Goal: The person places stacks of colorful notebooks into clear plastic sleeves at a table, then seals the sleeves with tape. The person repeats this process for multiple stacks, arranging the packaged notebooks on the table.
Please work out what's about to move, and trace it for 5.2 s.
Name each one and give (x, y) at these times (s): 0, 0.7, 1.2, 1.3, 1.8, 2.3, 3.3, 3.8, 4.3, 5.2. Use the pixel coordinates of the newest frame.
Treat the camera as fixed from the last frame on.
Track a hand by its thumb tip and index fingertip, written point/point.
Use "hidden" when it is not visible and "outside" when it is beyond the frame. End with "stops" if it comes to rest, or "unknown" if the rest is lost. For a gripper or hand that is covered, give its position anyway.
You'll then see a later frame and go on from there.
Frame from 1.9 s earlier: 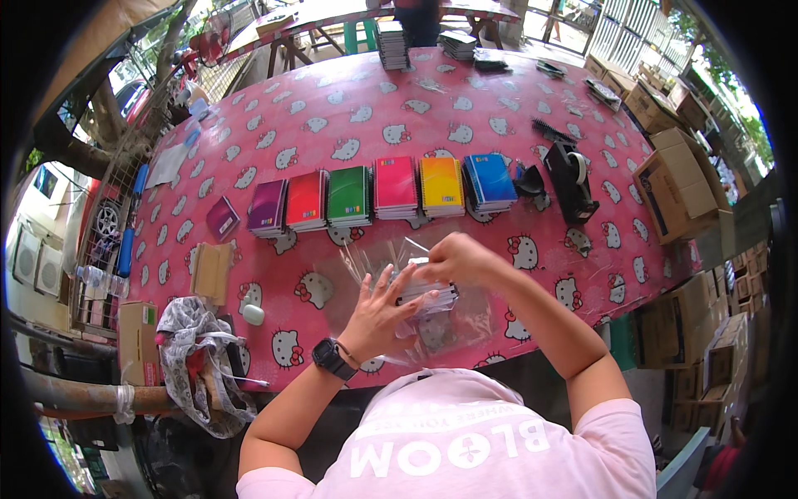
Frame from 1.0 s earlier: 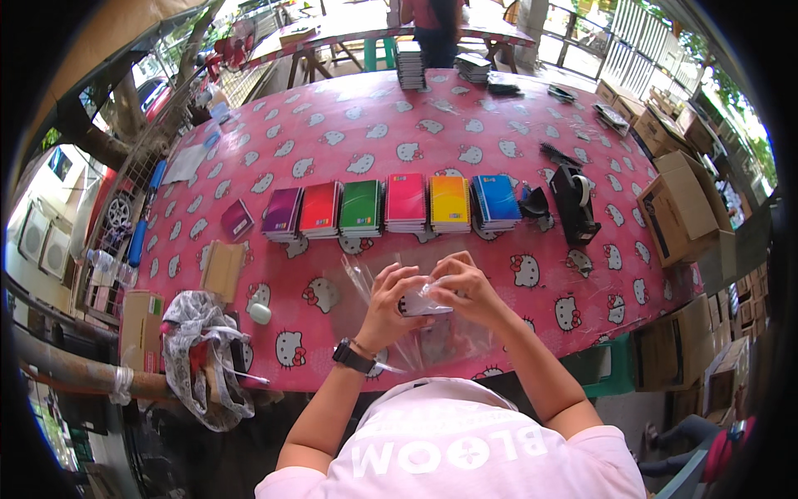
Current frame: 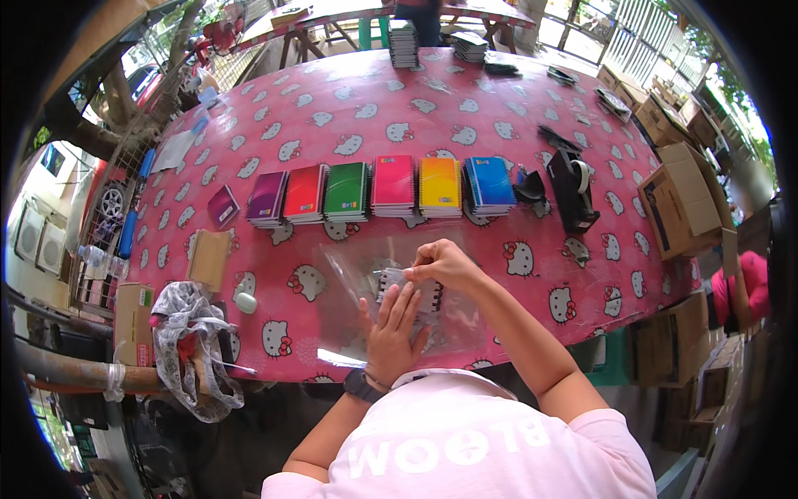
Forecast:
plastic-wrapped bundle of notebooks: (409, 292) (398, 293) (408, 292) (409, 291) (409, 291) hidden hidden hidden hidden (426, 274)
left hand: (422, 322)/(413, 292) (420, 331)/(416, 292) (426, 333)/(422, 289) (426, 333)/(421, 288) (423, 336)/(389, 279) unknown
right hand: (405, 274)/(412, 271) (590, 206)/(590, 209) (412, 280)/(423, 265) (406, 281)/(422, 255) (457, 264)/(464, 253) (746, 160)/(740, 144) (665, 126)/(669, 107) (662, 133)/(670, 105) (683, 246)/(714, 177) (429, 296)/(428, 251)

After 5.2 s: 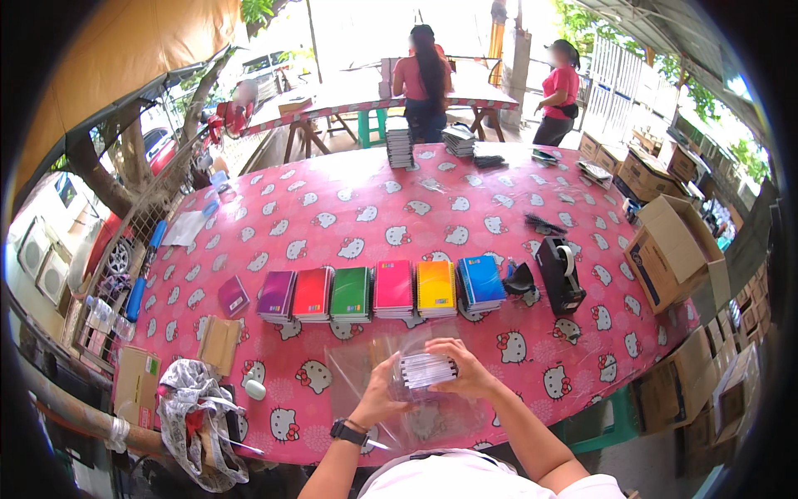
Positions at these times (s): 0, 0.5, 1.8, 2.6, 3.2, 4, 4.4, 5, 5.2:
plastic-wrapped bundle of notebooks: (426, 369) (435, 367) (434, 363) (440, 363) (438, 362) (442, 362) (441, 363) (435, 366) (437, 368)
left hand: (414, 406)/(393, 352) (421, 360)/(397, 312) (401, 401)/(417, 374) (431, 401)/(451, 372) (425, 401)/(448, 371) (426, 354)/(419, 333) (429, 354)/(427, 326) (430, 381)/(435, 365) (433, 371)/(434, 356)
right hand: (430, 389)/(428, 349) (465, 334)/(464, 322) (463, 401)/(443, 378) (573, 282)/(575, 296) (498, 317)/(495, 327) (453, 350)/(451, 343) (457, 378)/(459, 366) (440, 380)/(445, 373) (442, 374)/(447, 366)

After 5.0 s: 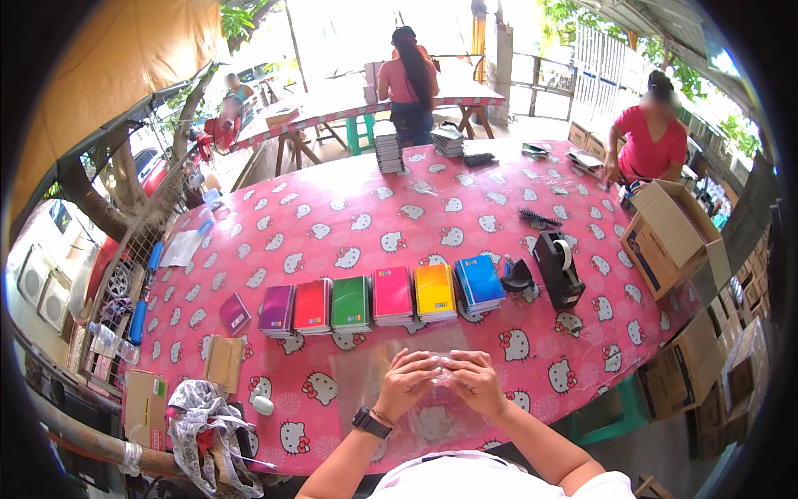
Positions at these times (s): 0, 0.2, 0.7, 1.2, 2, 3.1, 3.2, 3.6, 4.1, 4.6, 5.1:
plastic-wrapped bundle of notebooks: (440, 371) (442, 373) (446, 371) (451, 372) (450, 374) (455, 366) (455, 368) (458, 364) (554, 364) (628, 304) (628, 304)
left hand: (436, 385)/(439, 369) (438, 376)/(438, 360) (445, 391)/(439, 365) (461, 403)/(464, 369) (458, 407)/(461, 368) (455, 402)/(478, 362) (453, 401)/(476, 363) (456, 390)/(472, 350) (487, 387)/(483, 367) (408, 407)/(392, 378) (367, 408)/(337, 397)
right hand: (445, 384)/(450, 377) (447, 377)/(452, 370) (447, 361)/(450, 355) (587, 285)/(591, 287) (467, 354)/(475, 352) (460, 359)/(473, 350) (460, 358)/(472, 350) (470, 362)/(467, 359) (562, 381)/(565, 369) (535, 311)/(538, 294) (427, 382)/(434, 351)

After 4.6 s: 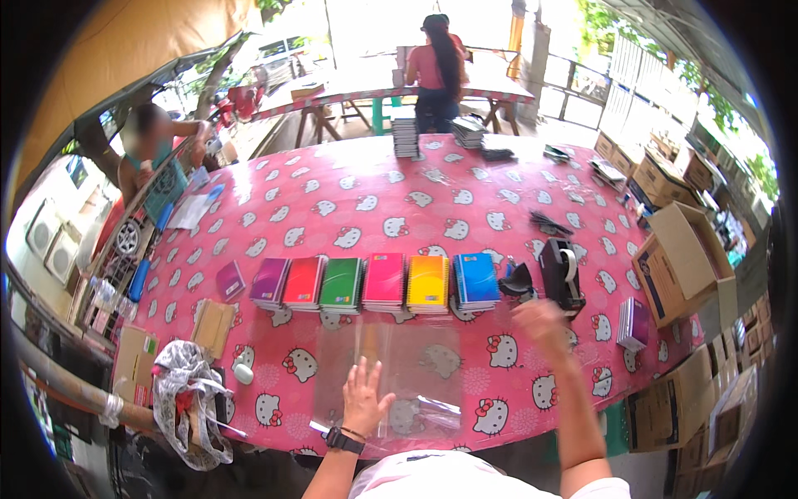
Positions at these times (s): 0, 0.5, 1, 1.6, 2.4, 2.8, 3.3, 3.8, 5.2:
pile of clear plastic sleeves: (389, 379) (396, 381) (295, 317) (205, 299) (195, 291) stops
single clear plastic sleeve: hidden hidden (439, 338) (436, 316) (346, 362) (373, 369) (346, 382) (346, 382) (342, 372)
purple spiral notebook: (268, 279) (268, 279) (268, 279) (268, 279) (268, 279) (268, 279) (277, 277) (272, 286) (327, 345)
left hand: (389, 395)/(377, 363) (350, 388)/(322, 372) (251, 330)/(252, 330) (193, 310)/(178, 321) (319, 362)/(307, 360) (365, 376)/(362, 364) (320, 374)/(314, 365) (332, 373)/(330, 360) (337, 367)/(314, 340)
right hand: (534, 320)/(542, 303) (413, 374)/(425, 343) (478, 346)/(472, 334) (452, 336)/(430, 319) (386, 398)/(385, 370) (387, 369)/(387, 352) (286, 301)/(282, 294) (283, 301)/(283, 297) (304, 333)/(301, 330)

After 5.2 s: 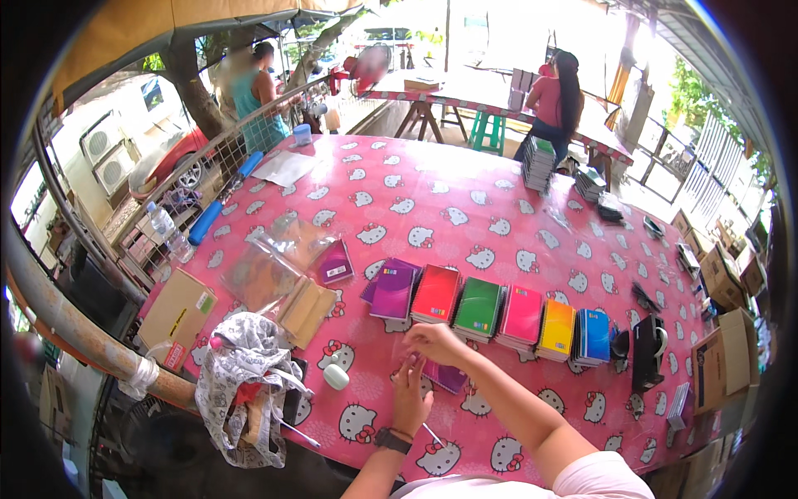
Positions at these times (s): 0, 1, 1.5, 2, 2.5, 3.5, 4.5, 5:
single clear plastic sleeve: (443, 399) (461, 393) (461, 416) stops
purple spiral notebook: (443, 372) (494, 372) (451, 398) (455, 405) (455, 404) hidden hidden hidden
red spiral notebook: (436, 293) (436, 293) (436, 293) (436, 293) (436, 293) (463, 397) (468, 424) (466, 427)
green spiral notebook: (479, 307) (479, 307) (479, 307) (479, 307) (479, 307) (479, 307) (469, 395) (470, 399)
left hand: (433, 392)/(419, 360) (482, 352)/(477, 335) (443, 385)/(441, 376) (445, 393)/(441, 379) (450, 396)/(442, 383) (452, 392)/(446, 385) (450, 387)/(449, 383) (454, 393)/(446, 384)
right hand: (411, 351)/(407, 347) (451, 442)/(442, 418) (470, 420)/(466, 402) (397, 296)/(393, 285) (448, 339)/(452, 325) (469, 366)/(477, 356) (478, 377)/(476, 369) (472, 378)/(478, 360)

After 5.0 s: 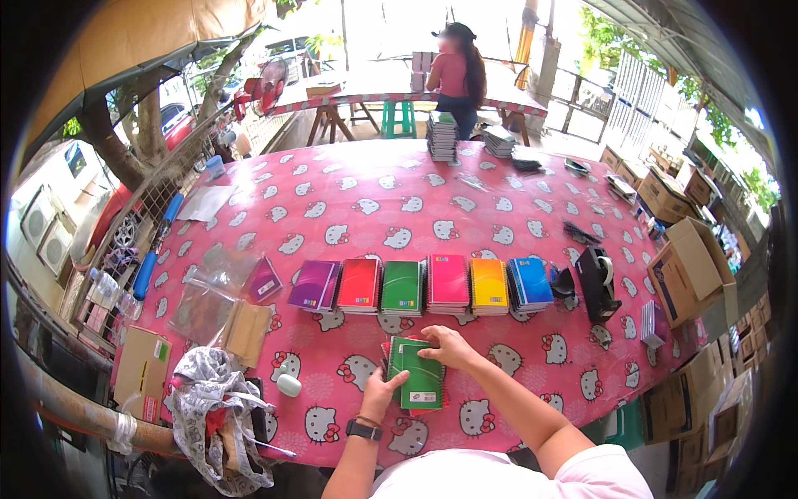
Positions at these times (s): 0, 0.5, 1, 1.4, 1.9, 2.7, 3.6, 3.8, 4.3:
green spiral notebook: (407, 372) (404, 366) (408, 369) (407, 368) (409, 372) (394, 362) (392, 349) (393, 350) (397, 372)
green spiral notebook: (423, 374) (430, 367) (394, 285) stops
pink spiral notebook: (448, 281) (448, 281) (448, 281) (447, 278) (443, 313) (416, 372) (423, 359) (423, 359) (410, 391)
yellow spiral notebook: (489, 283) (489, 283) (489, 283) (489, 283) (489, 283) (490, 277) (411, 388) (413, 389) (433, 397)
blue spiral notebook: (530, 281) (530, 281) (530, 281) (530, 281) (530, 281) (530, 281) (530, 281) (526, 278) (432, 363)
right hand: (421, 354)/(423, 335) (439, 343)/(446, 330) (414, 307)/(417, 286) (435, 307)/(426, 292) (469, 313)/(475, 306) (501, 296)/(499, 287) (491, 318)/(499, 310) (518, 292)/(531, 281) (455, 370)/(455, 358)

